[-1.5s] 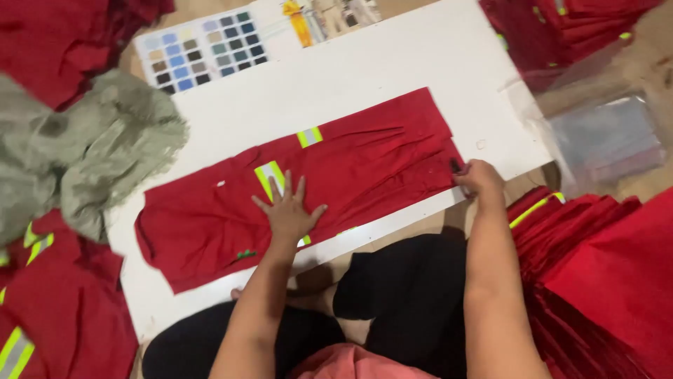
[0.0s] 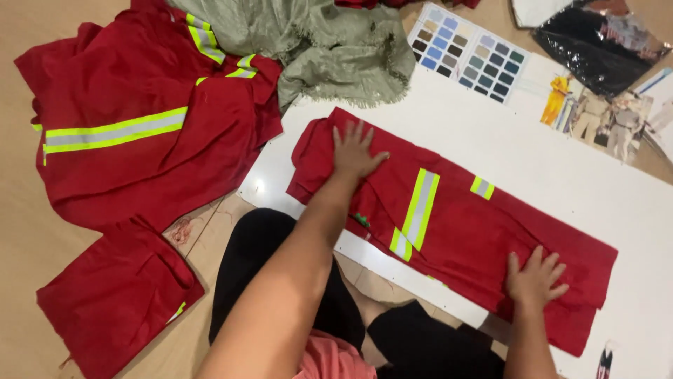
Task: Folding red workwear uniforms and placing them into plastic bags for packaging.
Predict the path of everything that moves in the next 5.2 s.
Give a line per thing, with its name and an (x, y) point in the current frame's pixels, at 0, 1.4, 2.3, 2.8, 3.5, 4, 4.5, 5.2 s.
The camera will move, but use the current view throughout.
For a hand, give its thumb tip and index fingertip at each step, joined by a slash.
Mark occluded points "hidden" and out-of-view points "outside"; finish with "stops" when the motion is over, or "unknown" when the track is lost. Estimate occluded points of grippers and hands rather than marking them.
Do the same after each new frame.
red work shirt with reflective stripes and KBM logo: (447, 226) (447, 226) (447, 226) (447, 226) (414, 203) (416, 200) (389, 187) (383, 188)
left hand: (386, 153)/(370, 128) (427, 229)/(436, 196) (431, 228)/(440, 195) (433, 230)/(443, 197) (505, 276)/(521, 257) (510, 251)/(526, 232) (476, 213)/(486, 219) (475, 234)/(466, 221)
right hand: (515, 254)/(541, 249) (537, 275)/(561, 265) (583, 324)/(578, 325) (584, 318)/(595, 326) (568, 281)/(573, 276) (560, 278)/(571, 271) (494, 247)/(513, 229) (481, 235)/(504, 221)

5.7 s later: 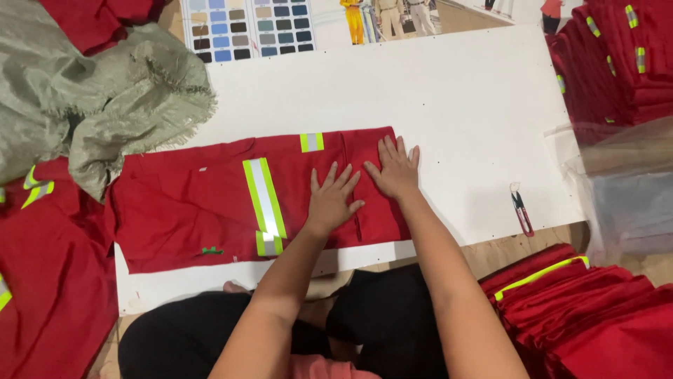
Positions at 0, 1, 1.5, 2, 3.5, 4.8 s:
red work shirt with reflective stripes and KBM logo: (261, 198) (258, 201) (269, 196) (287, 206) (248, 207) (239, 209)
left hand: (363, 202)/(359, 174) (374, 193)/(364, 179) (397, 177)/(376, 152) (397, 183)/(380, 152) (215, 201)/(215, 198) (207, 216)/(189, 205)
right hand: (366, 161)/(381, 143) (381, 224)/(400, 206) (377, 228)/(398, 211) (297, 177)/(299, 154) (244, 229)/(260, 227) (307, 216)/(320, 184)

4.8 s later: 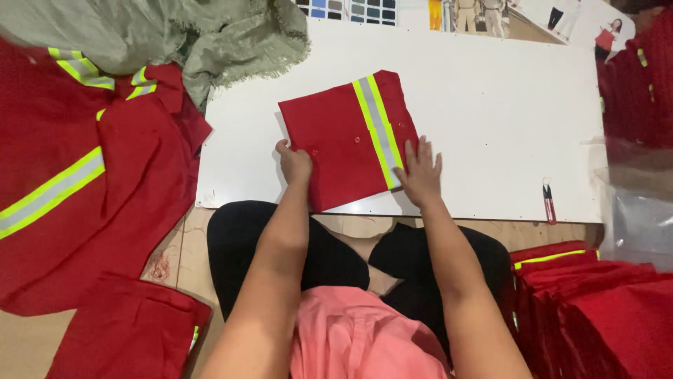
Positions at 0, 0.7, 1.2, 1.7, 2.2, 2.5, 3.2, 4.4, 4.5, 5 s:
red work shirt with reflective stripes and KBM logo: (349, 140) (351, 131) (356, 127) (362, 128) (362, 128) (362, 128) (381, 124) (355, 143) (353, 140) (377, 163)
left hand: (299, 154)/(285, 142) (333, 125)/(320, 106) (335, 128)/(324, 109) (336, 126)/(323, 108) (326, 118)/(317, 105) (313, 121)/(291, 106) (327, 115)/(320, 102) (308, 161)/(281, 166) (326, 176)/(299, 180) (316, 141)/(319, 152)
right hand: (393, 165)/(408, 143) (434, 111)/(426, 111) (396, 96)/(408, 115) (367, 129)/(387, 111) (353, 172)/(368, 138) (382, 158)/(403, 134) (428, 134)/(436, 116) (410, 129)/(415, 121) (407, 128)/(414, 119) (428, 168)/(427, 187)

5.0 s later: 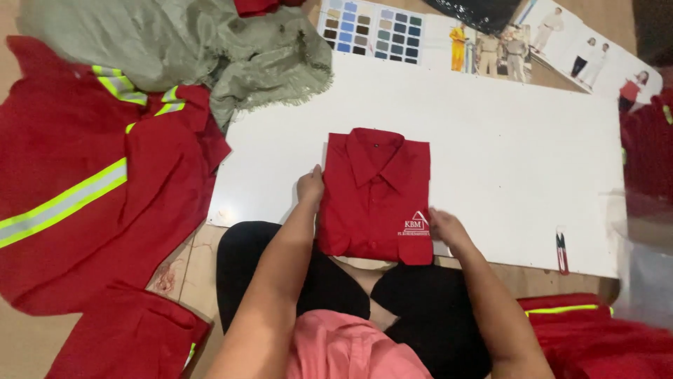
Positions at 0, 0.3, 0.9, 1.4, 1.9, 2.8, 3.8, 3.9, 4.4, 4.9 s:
red work shirt with reflective stripes and KBM logo: (375, 197) (378, 196) (378, 187) (382, 194) (383, 185) (381, 164) stops
left hand: (317, 167)/(320, 177) (325, 170)/(327, 182) (328, 135)/(330, 134) (333, 136)/(331, 141) (331, 123)/(323, 110) (363, 145)/(361, 122) (369, 185)/(366, 167) (369, 184)/(366, 167) (368, 179)/(360, 165) (327, 171)/(321, 179)
right hand: (430, 205)/(428, 223) (424, 170)/(423, 183) (437, 143)/(432, 145) (429, 152)/(432, 154) (435, 141)/(440, 140) (406, 148)/(424, 128) (374, 186)/(393, 169) (374, 184)/(401, 171) (391, 182)/(417, 174) (426, 190)/(427, 202)

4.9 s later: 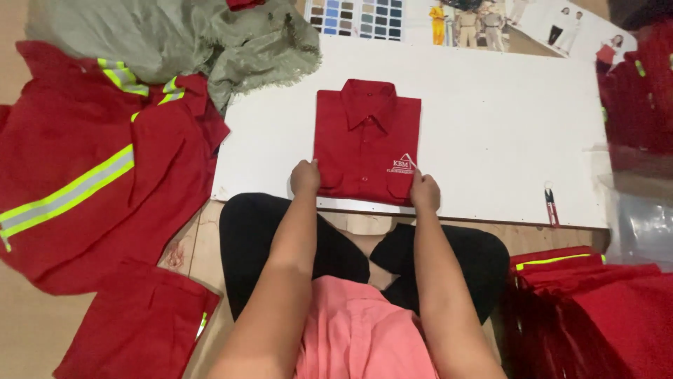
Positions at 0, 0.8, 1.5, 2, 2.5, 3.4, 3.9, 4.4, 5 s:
red work shirt with reflective stripes and KBM logo: (366, 145) (368, 155) (360, 164) (360, 147) stops
clear plastic bag: hidden (672, 207) (669, 188) (529, 153) (384, 144) (347, 154) (355, 155) (358, 155) (348, 162)
left hand: (317, 161)/(312, 170) (321, 173)/(308, 182) (321, 173)/(311, 190) (348, 173)/(334, 156) (304, 142)/(313, 157) (286, 160)/(279, 161) (289, 167)/(288, 171) (287, 166)/(289, 169) (285, 152)/(289, 147)
right hand: (414, 170)/(416, 182) (492, 172)/(492, 179) (585, 200)/(615, 202) (405, 146)/(434, 124) (319, 210)/(323, 191) (407, 183)/(413, 184) (417, 191)/(421, 188) (428, 188)/(430, 184) (422, 181)/(423, 173)

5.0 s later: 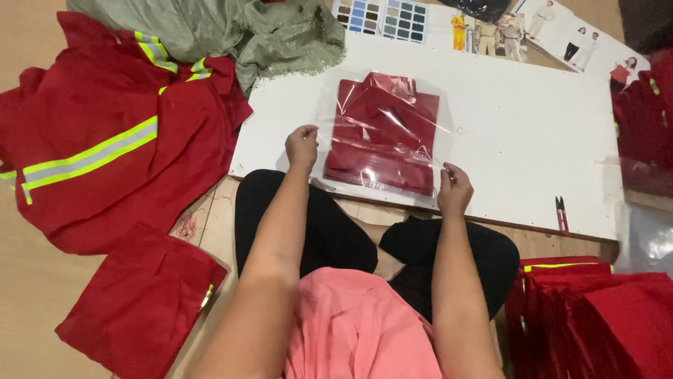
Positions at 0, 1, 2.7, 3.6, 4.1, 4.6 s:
red work shirt with reflective stripes and KBM logo: (383, 135) (383, 135) (381, 141) (375, 147) (406, 83) (375, 141)
clear plastic bag: (381, 139) (385, 134) (619, 211) (608, 179) stops
left hand: (312, 135)/(316, 130) (310, 155)/(311, 148) (336, 177)/(323, 164) (330, 174)/(326, 164) (305, 131)/(313, 140) (334, 155)/(328, 145)
right hand: (443, 173)/(445, 165) (434, 182)/(435, 178) (573, 218)/(560, 213) (410, 140)/(415, 137) (399, 115)/(396, 114) (336, 148)/(354, 138)

